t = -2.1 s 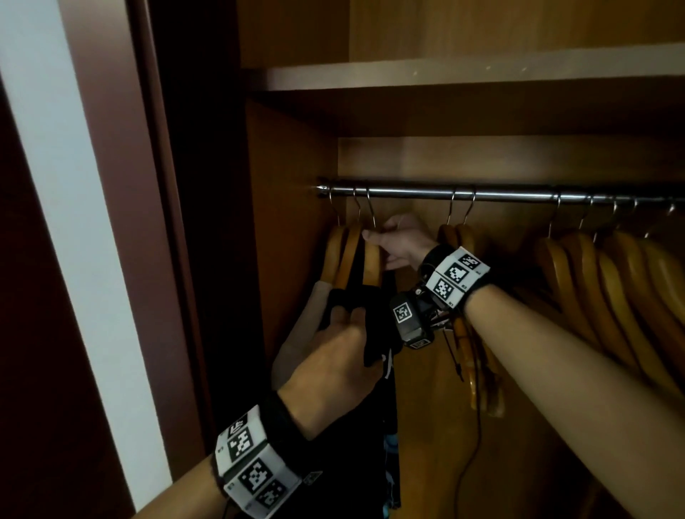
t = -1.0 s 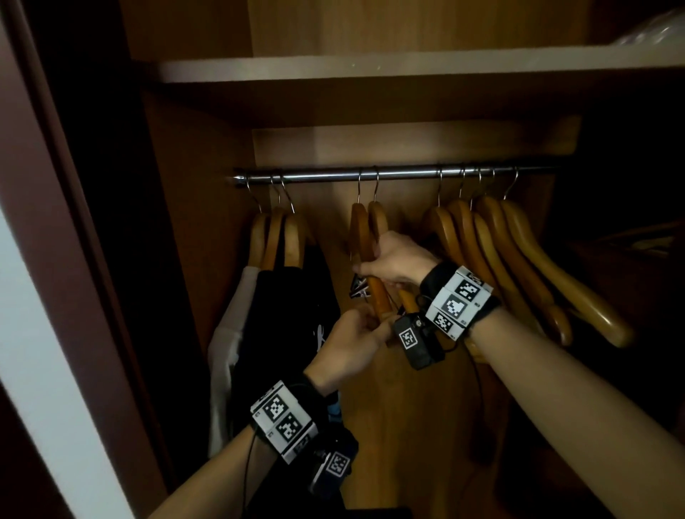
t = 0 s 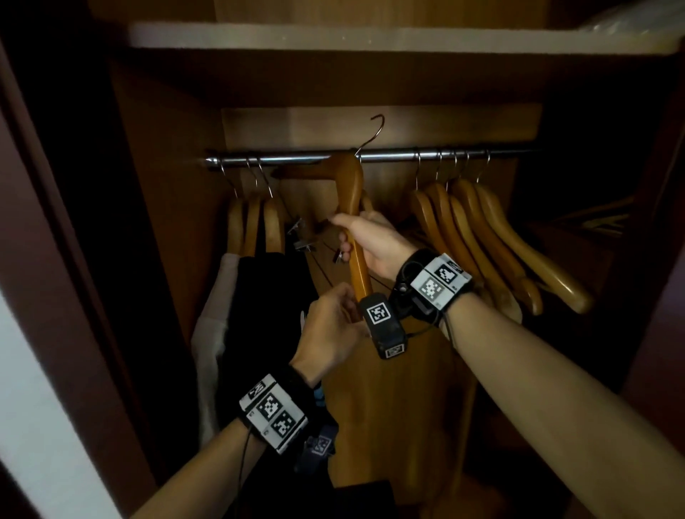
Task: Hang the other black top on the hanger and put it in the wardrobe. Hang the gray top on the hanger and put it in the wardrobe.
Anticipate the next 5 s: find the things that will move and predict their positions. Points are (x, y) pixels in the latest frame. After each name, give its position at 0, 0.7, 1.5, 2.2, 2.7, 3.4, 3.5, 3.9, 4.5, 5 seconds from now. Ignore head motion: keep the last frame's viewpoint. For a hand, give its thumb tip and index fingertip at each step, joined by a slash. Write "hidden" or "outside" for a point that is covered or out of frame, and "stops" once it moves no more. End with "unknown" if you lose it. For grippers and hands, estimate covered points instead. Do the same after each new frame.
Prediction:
wooden hanger with metal clips: (347, 180) (452, 221) hidden hidden hidden hidden hidden hidden hidden hidden
left hand: (371, 319)/(362, 314) (424, 305)/(417, 257) outside unknown
right hand: (330, 220)/(334, 224) (469, 293)/(471, 305) unknown

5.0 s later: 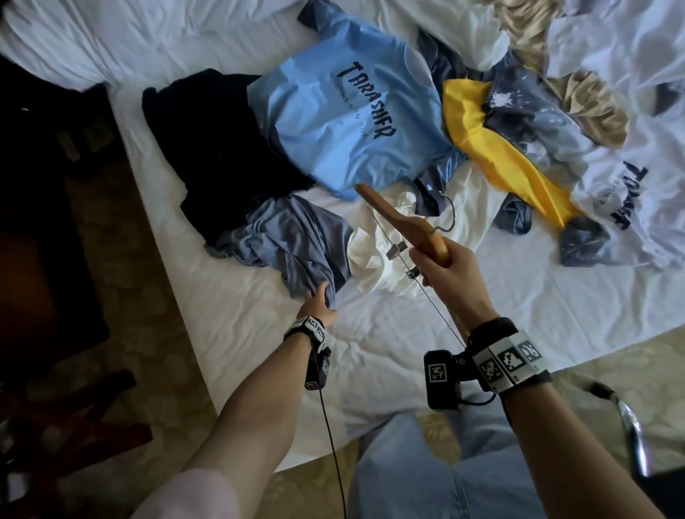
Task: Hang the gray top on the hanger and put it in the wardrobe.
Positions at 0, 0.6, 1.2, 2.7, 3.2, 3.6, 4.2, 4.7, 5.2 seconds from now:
wooden hanger with metal clips: (425, 238) (419, 255) (384, 265) hidden hidden hidden hidden hidden hidden
gray top: (293, 242) (290, 249) (267, 382) (233, 238) (219, 266) (211, 246) (184, 372) (119, 340) (139, 320)
left hand: (333, 312)/(328, 288) (333, 300)/(323, 305) unknown
right hand: (415, 253)/(415, 257) (405, 274)/(404, 279) (333, 347)/(344, 295) unknown

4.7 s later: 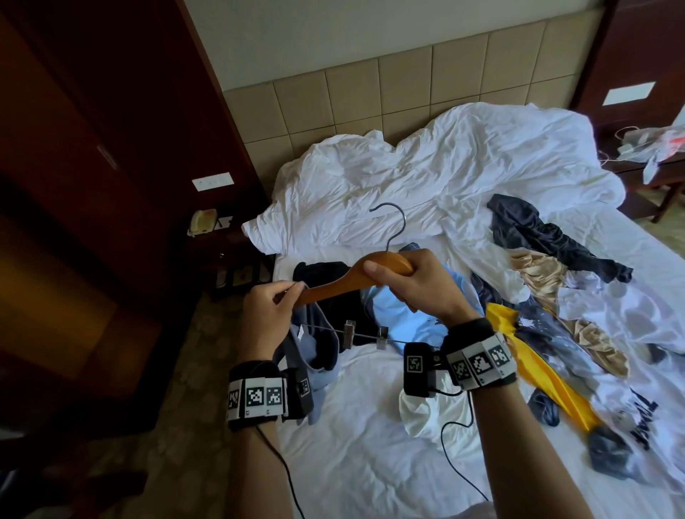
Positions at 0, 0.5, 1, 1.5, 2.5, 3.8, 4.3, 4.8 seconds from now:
wooden hanger with metal clips: (378, 268) (361, 259) (371, 246) (371, 249) (381, 244) (357, 269) (356, 265) (324, 279)
gray top: (312, 353) (349, 335) (345, 342) (349, 323) (342, 310) (350, 352) (356, 349) (339, 364)
left hand: (301, 282)/(305, 297) (322, 252)/(323, 280) (326, 273)/(325, 259) (339, 253)/(347, 238) (290, 237)/(265, 205) (332, 297)/(336, 267) (368, 249)/(331, 277) (309, 250)/(290, 290)
right hand: (368, 263)/(387, 288) (342, 253)/(351, 270) (367, 238)/(370, 268) (354, 235)/(355, 268) (379, 237)/(383, 264) (380, 229)/(365, 272) (372, 242)/(361, 259) (373, 233)/(370, 245)

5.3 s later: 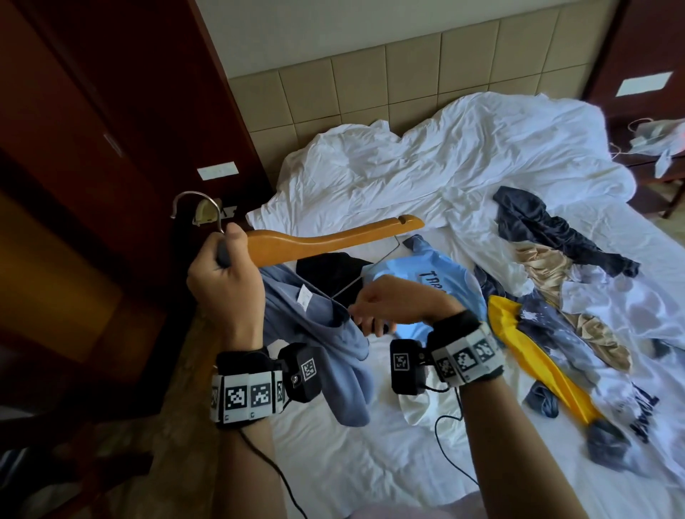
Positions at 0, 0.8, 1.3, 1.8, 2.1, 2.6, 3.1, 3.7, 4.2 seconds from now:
wooden hanger with metal clips: (257, 246) (252, 250) (241, 251) (243, 268) (250, 273) (273, 275) (297, 269) (295, 250) (264, 242)
gray top: (321, 337) (318, 348) (308, 328) (319, 341) (321, 350) (322, 341) (344, 347) (335, 322) (342, 323)
left hand: (232, 229)/(245, 265) (220, 228)/(235, 268) (202, 232)/(222, 272) (214, 240)/(216, 286) (224, 243)/(223, 286) (255, 241)/(247, 286) (284, 237)/(275, 277) (306, 243)/(306, 270) (272, 241)/(267, 280)
right hand: (352, 308)/(366, 327) (335, 313)/(337, 317) (350, 297)/(353, 302) (395, 273)/(393, 272) (393, 268)/(401, 265) (377, 271)/(376, 268) (330, 252)/(319, 247) (351, 226)/(325, 223) (396, 243)/(394, 258)

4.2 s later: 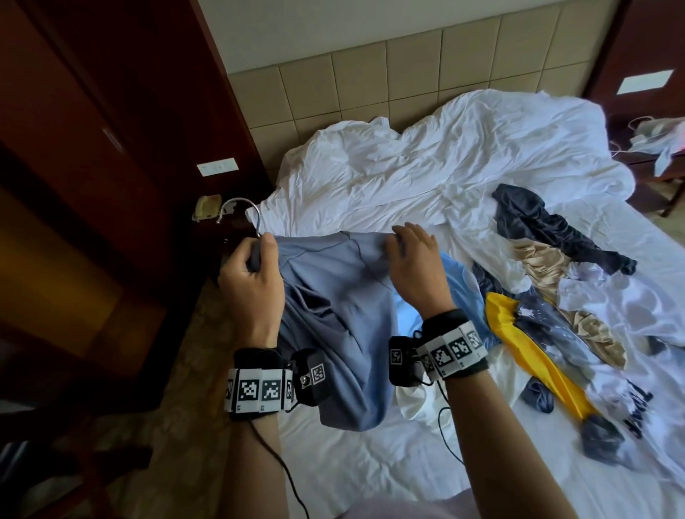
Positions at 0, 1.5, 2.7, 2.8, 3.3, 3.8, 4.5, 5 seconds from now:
wooden hanger with metal clips: (260, 235) (442, 298) (474, 311) (476, 311) (474, 313) (396, 240) stops
gray top: (337, 316) (357, 332) (361, 308) (362, 308) (361, 308) (344, 324) (344, 322) (342, 329)
left hand: (268, 234)/(264, 273) (300, 239)/(354, 248) (251, 252)/(262, 296) (248, 253)/(257, 289) (205, 260)/(222, 276) (218, 263)/(242, 300) (261, 241)/(273, 257) (227, 253)/(250, 260)
right hand: (392, 238)/(390, 253) (323, 247)/(371, 275) (400, 211)/(426, 244) (404, 210)/(426, 242) (405, 208)/(422, 245) (417, 204)/(437, 247) (415, 204)/(433, 250) (417, 205)/(439, 247)

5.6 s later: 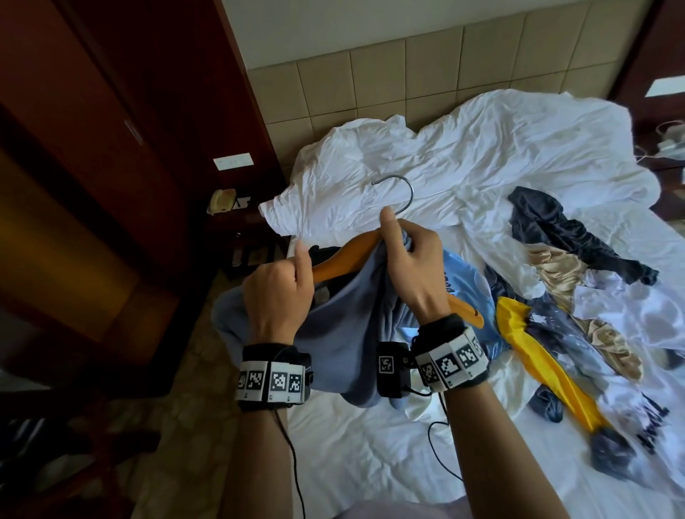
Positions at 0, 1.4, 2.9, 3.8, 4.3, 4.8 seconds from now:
wooden hanger with metal clips: (364, 248) (316, 219) (261, 223) (355, 240) (331, 234) (292, 265)
gray top: (348, 326) (333, 319) (339, 320) (342, 338) (315, 335) (289, 388)
left hand: (298, 240)/(297, 291) (258, 219)/(279, 259) (196, 240)/(244, 264) (281, 235)/(304, 260) (258, 249)/(268, 264) (248, 301)/(242, 279)
right hand: (388, 207)/(408, 252) (394, 224)/(400, 267) (465, 229)/(445, 264) (358, 219)/(363, 231) (333, 211)/(341, 224) (282, 291)/(297, 283)

